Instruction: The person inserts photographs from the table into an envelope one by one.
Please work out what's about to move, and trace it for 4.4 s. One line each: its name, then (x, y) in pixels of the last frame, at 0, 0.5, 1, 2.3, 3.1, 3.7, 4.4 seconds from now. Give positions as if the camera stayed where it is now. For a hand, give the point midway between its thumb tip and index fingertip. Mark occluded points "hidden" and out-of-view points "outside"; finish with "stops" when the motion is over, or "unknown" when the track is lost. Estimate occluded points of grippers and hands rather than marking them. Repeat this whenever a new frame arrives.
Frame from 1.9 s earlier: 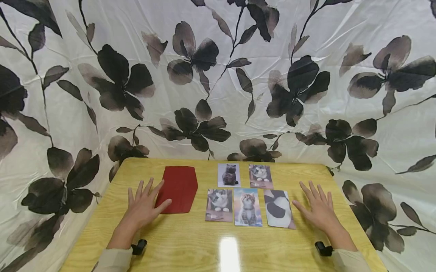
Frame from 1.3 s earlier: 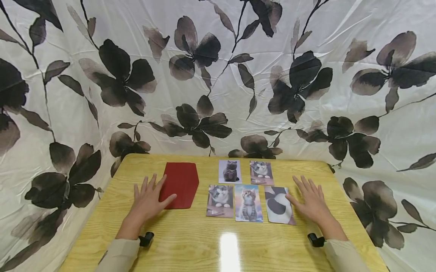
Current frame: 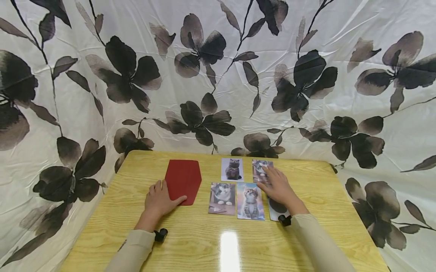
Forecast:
red envelope: (183, 182) (183, 182) (182, 182) (184, 182) (188, 177) (191, 178) (192, 179)
dark cat photo: (232, 169) (232, 169) (232, 169) (233, 169) (231, 169) (231, 166) (219, 169)
left hand: (169, 188) (168, 190) (168, 192) (169, 191) (173, 185) (176, 186) (179, 187)
right hand: (253, 175) (244, 173) (238, 174) (234, 178) (234, 174) (234, 170) (223, 173)

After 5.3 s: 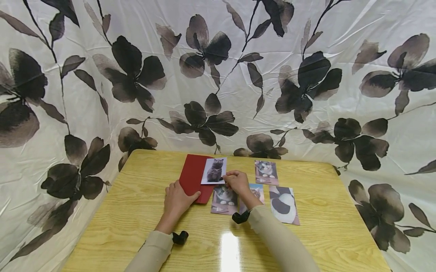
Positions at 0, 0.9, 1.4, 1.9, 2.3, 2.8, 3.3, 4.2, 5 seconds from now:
dark cat photo: (214, 171) (209, 172) (209, 171) (208, 171) stops
right hand: (217, 175) (209, 176) (205, 175) (202, 176) (200, 176) (206, 174) (223, 170) (255, 172) (269, 177)

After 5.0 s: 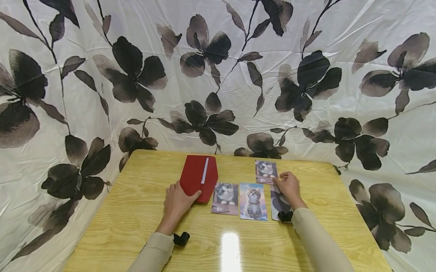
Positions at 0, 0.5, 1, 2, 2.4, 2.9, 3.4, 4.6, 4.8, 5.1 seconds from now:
gray and white kitten photo: (266, 172) (267, 172) (266, 172) (262, 169) (260, 167) (254, 166) (242, 167) (220, 172) stops
right hand: (270, 177) (267, 178) (266, 177) (264, 173) (262, 172) (255, 172) (245, 173) (224, 177) stops

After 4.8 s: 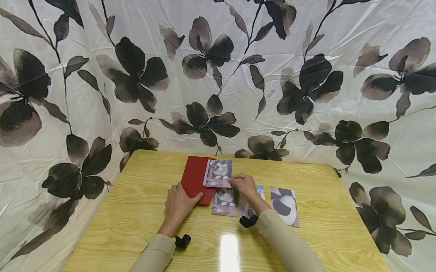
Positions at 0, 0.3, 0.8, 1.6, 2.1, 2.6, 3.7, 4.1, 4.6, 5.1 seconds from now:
gray and white kitten photo: (219, 174) (218, 174) (217, 174) (213, 172) (212, 172) (212, 172) (209, 172) stops
right hand: (222, 178) (221, 178) (219, 178) (214, 176) (212, 175) (212, 174) (205, 174) (202, 174) stops

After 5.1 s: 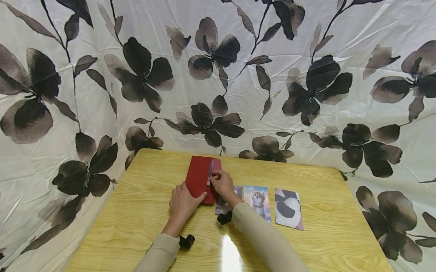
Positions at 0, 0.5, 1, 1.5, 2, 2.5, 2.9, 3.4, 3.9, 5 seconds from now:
right hand: (204, 174) (211, 173) (223, 171) (236, 174) (253, 178) (269, 186) (280, 194) (291, 204) (290, 210) (293, 208)

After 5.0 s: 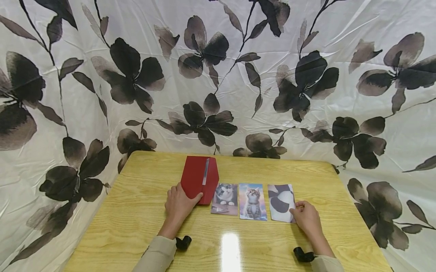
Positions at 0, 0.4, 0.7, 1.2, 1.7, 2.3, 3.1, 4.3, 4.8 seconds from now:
black and white close-up photo: (282, 203) (282, 194) (283, 188) (269, 176) (251, 174) (233, 172) (219, 172) (216, 173) (216, 172)
right hand: (286, 206) (286, 201) (287, 190) (273, 180) (255, 176) (237, 174) (224, 174) (220, 174) (220, 173)

